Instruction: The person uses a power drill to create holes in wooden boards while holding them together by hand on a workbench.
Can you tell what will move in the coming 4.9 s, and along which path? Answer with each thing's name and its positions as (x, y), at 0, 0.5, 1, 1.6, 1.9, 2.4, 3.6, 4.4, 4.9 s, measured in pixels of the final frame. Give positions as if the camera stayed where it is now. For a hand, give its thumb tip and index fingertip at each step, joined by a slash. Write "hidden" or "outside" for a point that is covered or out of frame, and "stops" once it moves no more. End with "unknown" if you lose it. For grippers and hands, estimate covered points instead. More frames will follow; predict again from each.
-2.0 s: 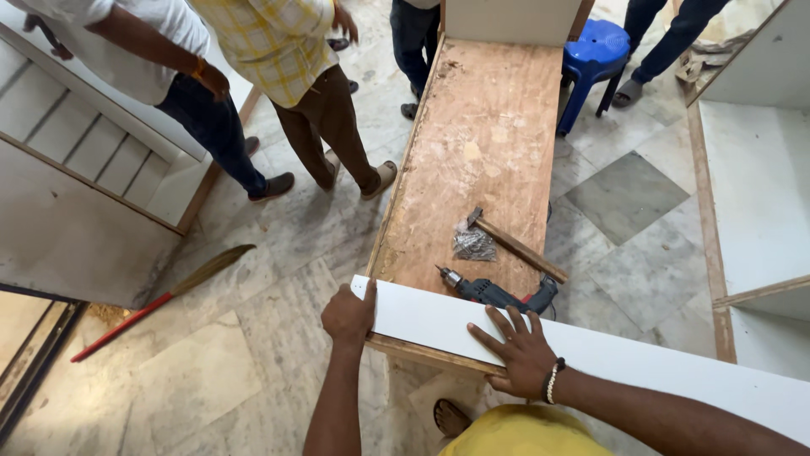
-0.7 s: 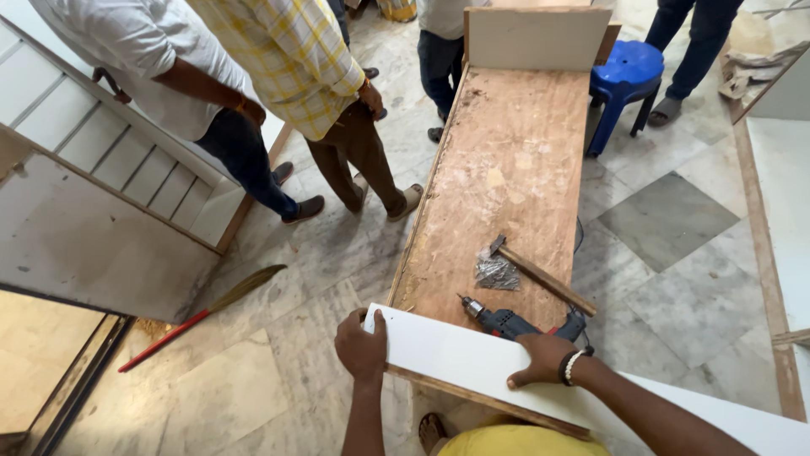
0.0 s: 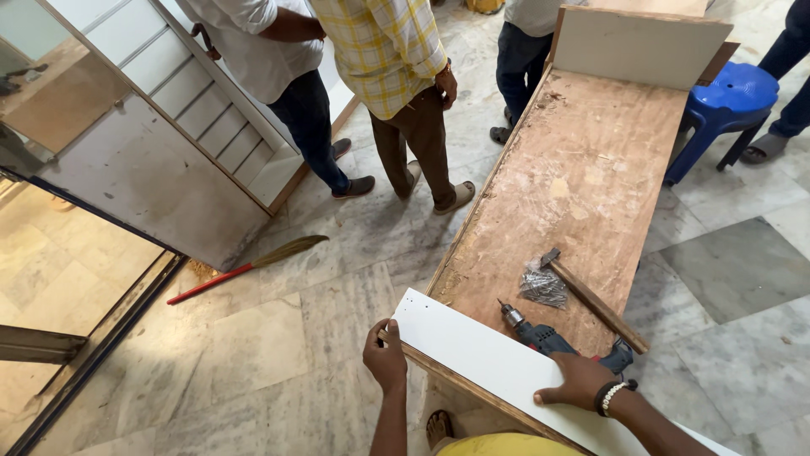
long white laminated board: (563, 395) (563, 394) (563, 392) (566, 394) (564, 395) (570, 397) (572, 401) (578, 402) (590, 413)
left hand: (393, 321)/(388, 322) (394, 328)/(386, 324) (391, 330)/(382, 325) (392, 330)/(382, 328) (391, 330)/(381, 328) (392, 329)/(383, 328) (403, 331)/(382, 329) (404, 334)/(376, 326) (526, 361)/(507, 339)

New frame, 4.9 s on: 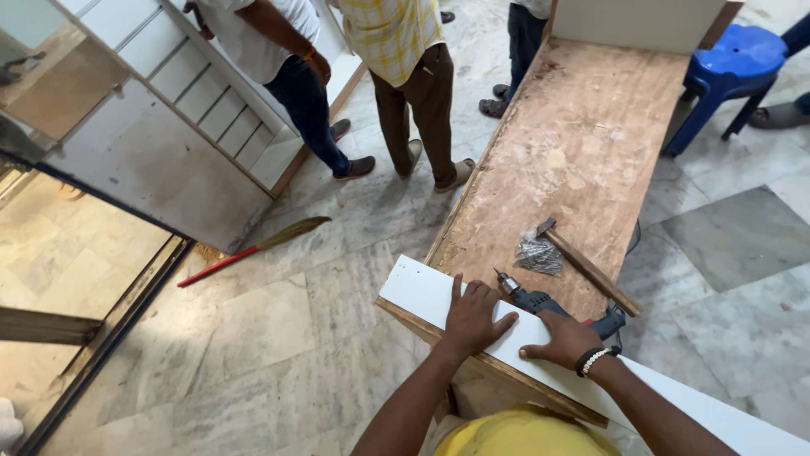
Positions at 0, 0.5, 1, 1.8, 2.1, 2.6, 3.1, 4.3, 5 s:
long white laminated board: (576, 365) (598, 378) (605, 385) (578, 379) (583, 380) (601, 391) (646, 427) (614, 399) (629, 412)
left hand: (515, 317)/(497, 298) (512, 319)/(495, 302) (509, 313)/(493, 301) (506, 316)/(493, 302) (507, 320)/(497, 305) (512, 319)/(502, 296) (523, 334)/(512, 316) (515, 326)/(502, 309) (513, 328)/(502, 311)
right hand: (522, 355)/(538, 321) (517, 357)/(536, 319) (504, 359)/(520, 318) (482, 389)/(516, 339) (473, 415)/(504, 363) (544, 431)/(579, 391) outside (598, 421)/(596, 414) (594, 419)/(594, 420)

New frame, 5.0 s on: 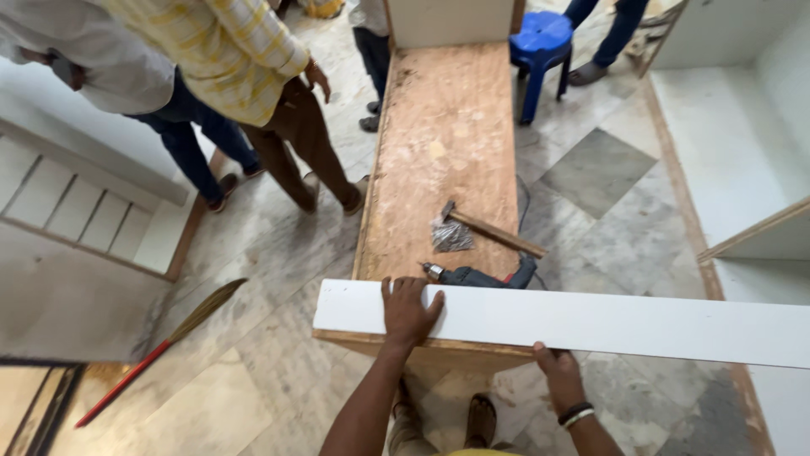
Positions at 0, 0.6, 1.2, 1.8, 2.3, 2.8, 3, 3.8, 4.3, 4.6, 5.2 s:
long white laminated board: (557, 322) (558, 317) (555, 318) (560, 318) (555, 319) (531, 320) (517, 316) (537, 317) (541, 315) (540, 314) (535, 319)
left hand: (442, 296)/(427, 286) (433, 287)/(426, 282) (427, 285)/(413, 275) (376, 308)/(325, 300) (335, 312)/(311, 314) (332, 320)/(316, 326) (323, 321)/(317, 321) (321, 323)/(320, 325) (340, 283)/(327, 300) stops
right hand: (538, 343)/(539, 345) (438, 306)/(445, 274) (432, 313)/(438, 280) (435, 311)/(432, 286) (435, 312)/(433, 288) (440, 313)/(436, 291) (440, 310)/(438, 287) (442, 311)/(440, 288) (438, 312)/(435, 288) (439, 310)/(436, 287) (407, 316)/(423, 279)

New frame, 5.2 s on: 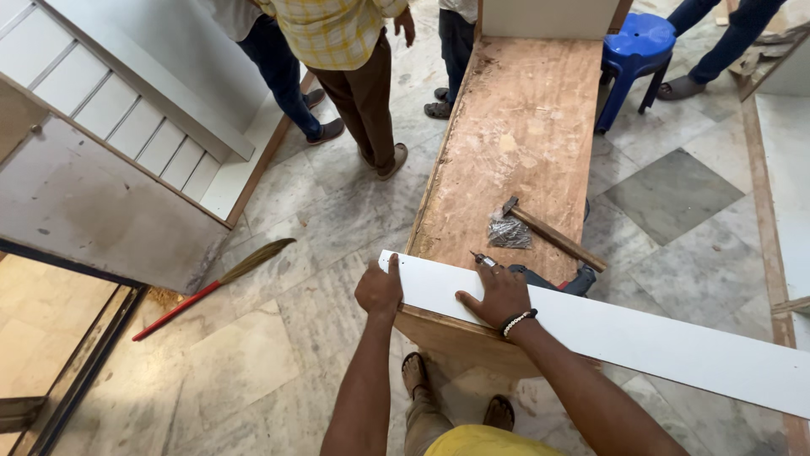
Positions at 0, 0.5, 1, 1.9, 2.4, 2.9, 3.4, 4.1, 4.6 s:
left hand: (396, 256)/(380, 268) (416, 275)/(374, 254) (441, 321)/(391, 294) (396, 288)/(368, 283) stops

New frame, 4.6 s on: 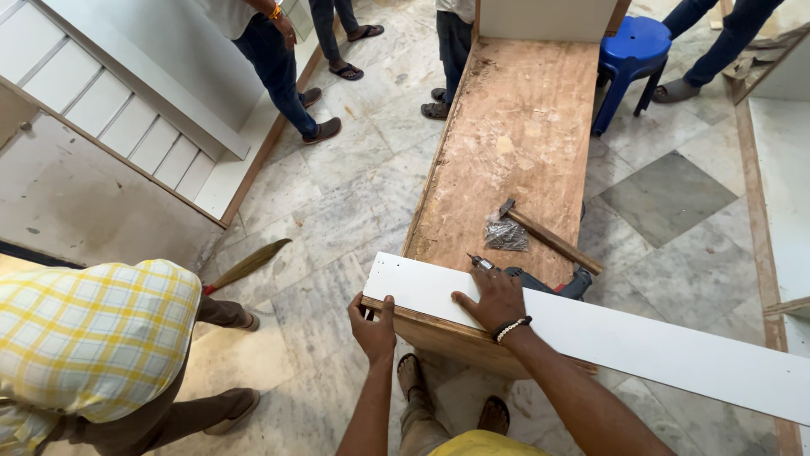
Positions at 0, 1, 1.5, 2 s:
left hand: (389, 298)/(363, 292) (388, 300)/(362, 295) (382, 287)/(355, 283) (389, 259)/(375, 273)

